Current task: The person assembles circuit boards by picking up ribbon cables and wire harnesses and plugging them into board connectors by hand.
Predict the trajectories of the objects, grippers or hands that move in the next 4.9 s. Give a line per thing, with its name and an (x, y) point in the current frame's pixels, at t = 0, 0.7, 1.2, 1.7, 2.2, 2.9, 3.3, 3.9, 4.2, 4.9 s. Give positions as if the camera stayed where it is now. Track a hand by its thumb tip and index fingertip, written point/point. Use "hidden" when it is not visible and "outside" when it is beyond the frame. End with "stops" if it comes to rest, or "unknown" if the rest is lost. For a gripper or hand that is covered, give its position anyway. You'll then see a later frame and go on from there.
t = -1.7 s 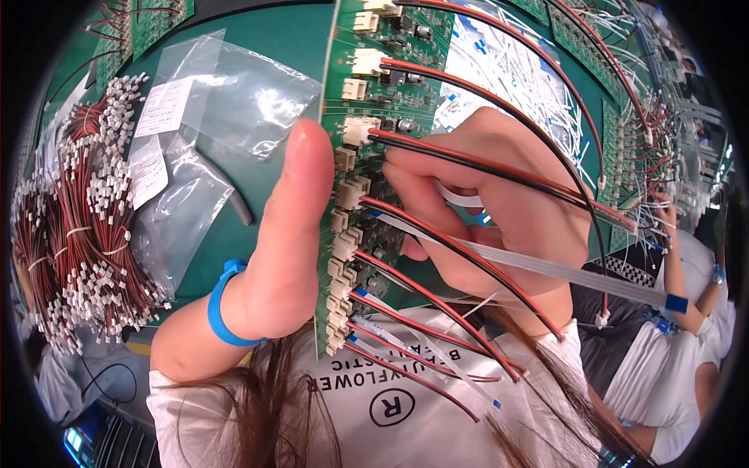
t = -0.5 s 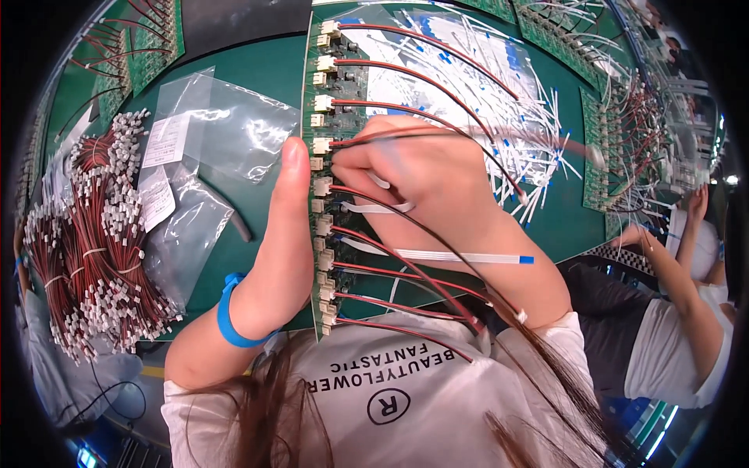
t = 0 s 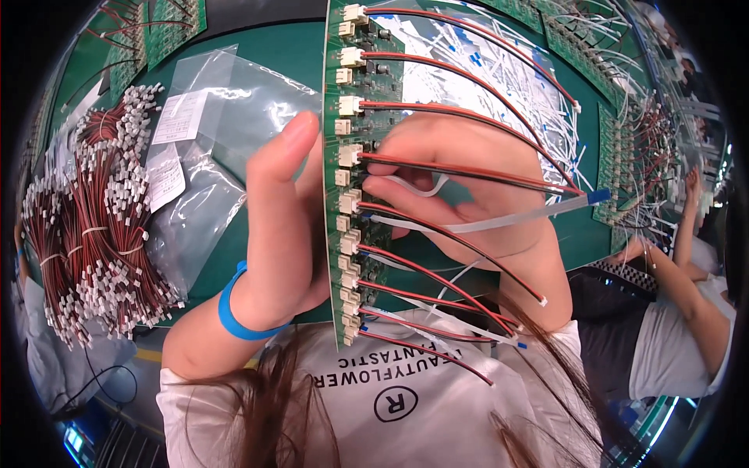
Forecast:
green circuit board panel with red and black wires: (360, 181) (346, 188) (328, 177) (310, 158) (298, 167) (236, 134) (272, 134) (338, 187) (355, 192) (343, 202)
white ribbon cable with blue tips: (431, 190) (400, 204) (397, 217) (227, 28) (262, 45) (225, 15) (269, 99) (390, 302) (430, 296) (427, 216)
white ribbon cable with blue tips: hidden hidden hidden hidden (501, 58) (492, 38) (508, 24) (425, 134) (425, 172) (486, 187)
left hand: (287, 98)/(413, 133) (288, 87)/(408, 120) (267, 107)/(357, 112) (218, 88)/(342, 71) (218, 94)/(340, 72) (152, 114)/(239, 61) (152, 96)/(331, 24) (216, 117)/(430, 106) (272, 110)/(440, 133) (278, 95)/(414, 133)
right hand: (379, 183)/(377, 158) (376, 213)/(364, 179) (369, 212)/(359, 187) (479, 79)/(491, 55) (522, 44)/(514, 37) (492, 51)/(495, 47) (513, 50)/(512, 48) (443, 151)/(430, 114) (431, 149)/(426, 136) (461, 183)/(463, 160)

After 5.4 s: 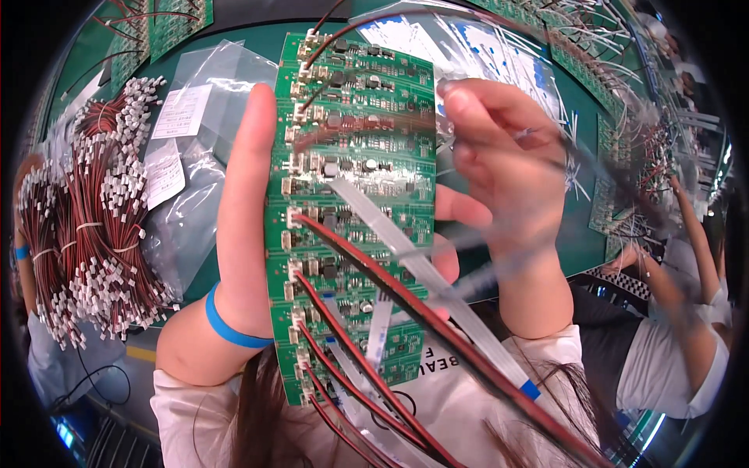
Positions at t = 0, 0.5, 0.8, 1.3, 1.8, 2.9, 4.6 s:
green circuit board panel with red and black wires: (351, 211) (363, 197) (368, 198) (376, 210) (375, 223) (367, 218) (366, 219)
white ribbon cable with blue tips: (421, 269) (456, 250) (456, 257) (464, 264) (474, 253) (453, 262) (447, 279)
white ribbon cable with blue tips: (480, 234) (482, 273) (472, 285) (484, 246) (436, 190) (433, 192) (414, 203)
left hand: (254, 86)/(435, 129) (257, 103)/(427, 149) (254, 125)/(422, 150) (305, 124)/(429, 166) (328, 115)/(431, 171) (295, 109)/(432, 181) (315, 101)/(427, 170)
right hand: (449, 113)/(442, 95) (386, 191)/(385, 163) (397, 202)/(396, 161) (410, 189)/(414, 168) (412, 199)/(403, 177) (387, 191)/(384, 160) (391, 193)/(377, 162)

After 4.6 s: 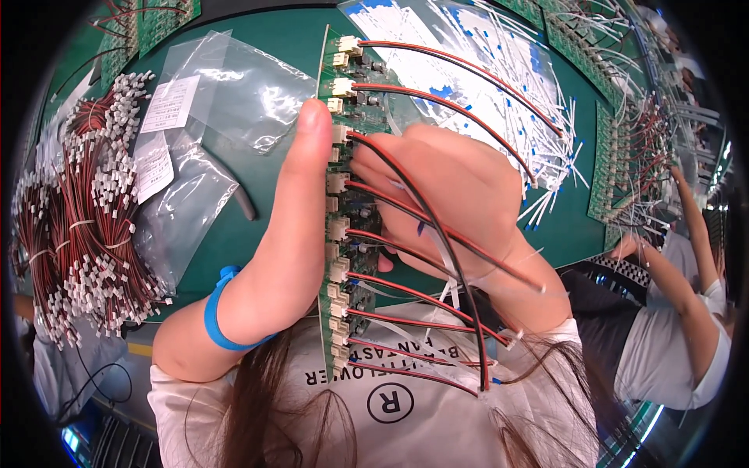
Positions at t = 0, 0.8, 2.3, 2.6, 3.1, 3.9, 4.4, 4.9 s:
green circuit board panel with red and black wires: (353, 205) (342, 190) (378, 214) (375, 220) (374, 222) (371, 235) (347, 213) (331, 220)
white ribbon cable with blue tips: (439, 267) (448, 208) (466, 258) (470, 261) (448, 276) (464, 293) (445, 253) (459, 244)
white ribbon cable with blue tips: (404, 187) (444, 143) (491, 227) (506, 217) (430, 208) (488, 229) (404, 180) (425, 191)
left hand: (297, 84)/(417, 153) (325, 83)/(395, 136) (376, 119)/(431, 176) (368, 125)/(433, 186) (342, 106)/(446, 176) (332, 134)/(425, 170) (317, 105)/(417, 188) (292, 93)/(385, 120)
right hand: (380, 178)/(363, 145) (394, 151)/(403, 122) (467, 210)/(477, 195) (472, 213)/(481, 193) (418, 222)/(418, 169) (399, 211)/(409, 182) (376, 203)/(370, 177) (344, 175)/(351, 156)

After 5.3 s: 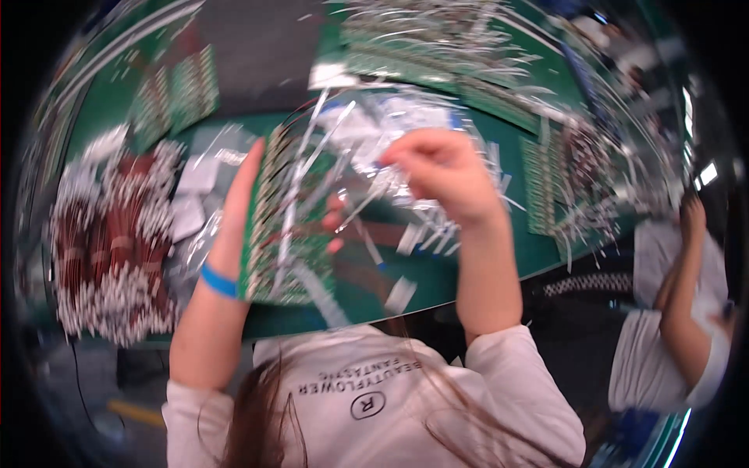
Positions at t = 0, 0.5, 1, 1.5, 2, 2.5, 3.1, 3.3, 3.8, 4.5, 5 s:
green circuit board panel with red and black wires: (293, 216) (311, 234) (328, 244) (325, 240) (323, 236) (317, 252) (319, 250) (319, 250) (307, 238) (306, 225) (318, 223)
white ribbon cable with blue tips: (375, 235) (379, 222) (375, 267) (364, 255) (358, 254) (359, 253) (368, 245) (367, 245) (367, 236) (355, 266) (362, 279)
white ribbon cable with blue tips: (322, 146) (362, 200) (378, 227) (340, 224) (357, 219) (376, 233) (374, 239) (373, 239) (382, 216) (363, 249) (368, 267)
left hand: (260, 143)/(332, 164) (226, 180)/(347, 189) (269, 212)/(376, 223) (251, 214)/(346, 213) (265, 201)/(362, 222) (297, 191)/(372, 230) (299, 178)/(354, 210) (297, 178)/(356, 213) (271, 168)/(332, 184) (256, 175)/(348, 188) (255, 185)/(367, 209)
right hand: (391, 164)/(378, 159) (358, 226)/(351, 196) (340, 241)/(339, 216) (328, 214)/(340, 204) (338, 233)/(343, 216) (333, 242)/(331, 218) (329, 220)/(326, 205) (330, 218)/(325, 206) (337, 207)/(345, 176) (381, 188)/(368, 151) (373, 212)/(362, 189)

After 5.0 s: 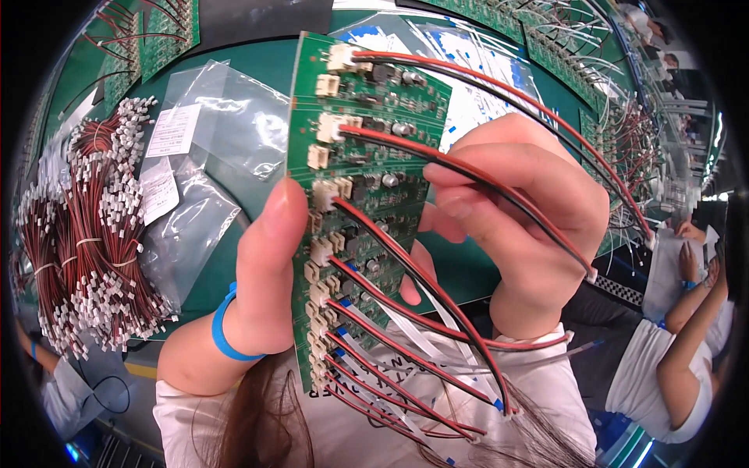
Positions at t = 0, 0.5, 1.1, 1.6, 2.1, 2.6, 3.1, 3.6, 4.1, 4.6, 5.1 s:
green circuit board panel with red and black wires: (357, 216) (376, 222) (382, 224) (382, 223) (382, 224) (381, 225) (381, 226) (376, 230) (370, 233) (366, 236) (318, 202)
white ribbon cable with blue tips: (427, 324) (424, 323) (425, 305) (424, 300) (426, 303) (427, 305) (429, 308) (434, 297) (441, 291) (433, 285) (393, 242)
white ribbon cable with blue tips: (439, 307) (441, 290) (447, 273) (443, 269) (443, 271) (442, 273) (441, 275) (448, 277) (451, 286) (423, 248) (399, 216)
white ribbon cable with blue tips: (468, 187) (494, 177) (461, 190) (464, 197) (461, 200) (460, 201) (463, 204) (453, 199) (436, 198) (441, 208) (393, 137)
left hand: (237, 151)/(429, 188) (287, 159)/(428, 195) (324, 156)/(421, 188) (311, 159)/(422, 199) unknown
right hand: (455, 209)/(446, 170) (469, 210)/(460, 107) (438, 193)/(433, 175) (422, 192)/(428, 174) (417, 194)/(422, 177) (415, 206)/(418, 183) (422, 213)/(421, 188) (423, 198)/(430, 185) (405, 193)/(416, 184) (391, 188)/(397, 180) (417, 153)/(423, 123)

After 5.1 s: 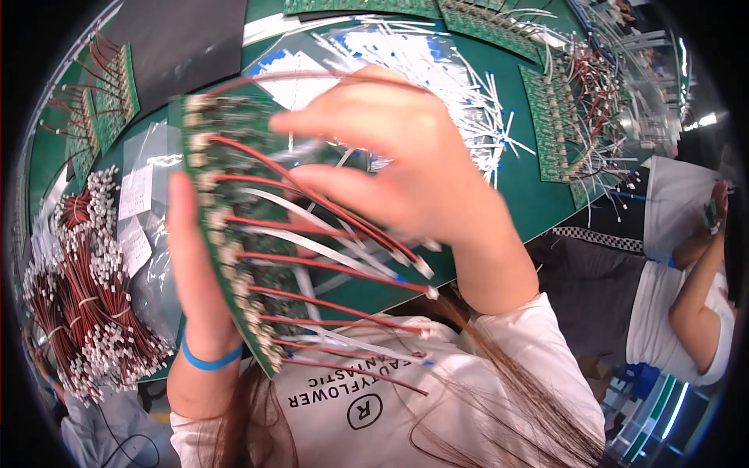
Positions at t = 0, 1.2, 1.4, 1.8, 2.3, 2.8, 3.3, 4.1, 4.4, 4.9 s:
green circuit board panel with red and black wires: (246, 228) (226, 224) (220, 227) (225, 225) (226, 215) (231, 214) (234, 225) (279, 229) stops
white ribbon cable with blue tips: (322, 248) (285, 220) (273, 202) (274, 301) (278, 287) (289, 288) (287, 268) (328, 315) stops
white ribbon cable with blue tips: (322, 222) (270, 201) (265, 187) (250, 266) (266, 256) (280, 247) (294, 239) (340, 285) stops
white ribbon cable with blue tips: (298, 152) (266, 103) (227, 58) (264, 243) (289, 241) (301, 245) (310, 228) (390, 278) (392, 275) (399, 276)
white ribbon cable with blue tips: hidden (365, 70) (390, 30) (303, 144) (303, 121) (308, 136) (349, 104) (343, 155) (361, 159) (352, 141)
left hand: (177, 171)/(261, 167) (150, 170)/(234, 123) (147, 174)/(232, 128) (125, 200)/(251, 115) (140, 205)/(261, 129) (153, 209)/(268, 146) (161, 181)/(263, 134) (171, 190)/(327, 182) (190, 194)/(334, 190) (181, 197)/(337, 186)
right hand: (318, 161)/(316, 132) (364, 69)/(376, 60) (395, 45)/(402, 43) (315, 136)/(318, 136) (326, 119)/(329, 123) (316, 134)/(318, 130) (352, 93)/(349, 87) (319, 165)/(312, 140) (313, 172)/(308, 135) (317, 159)/(311, 133)

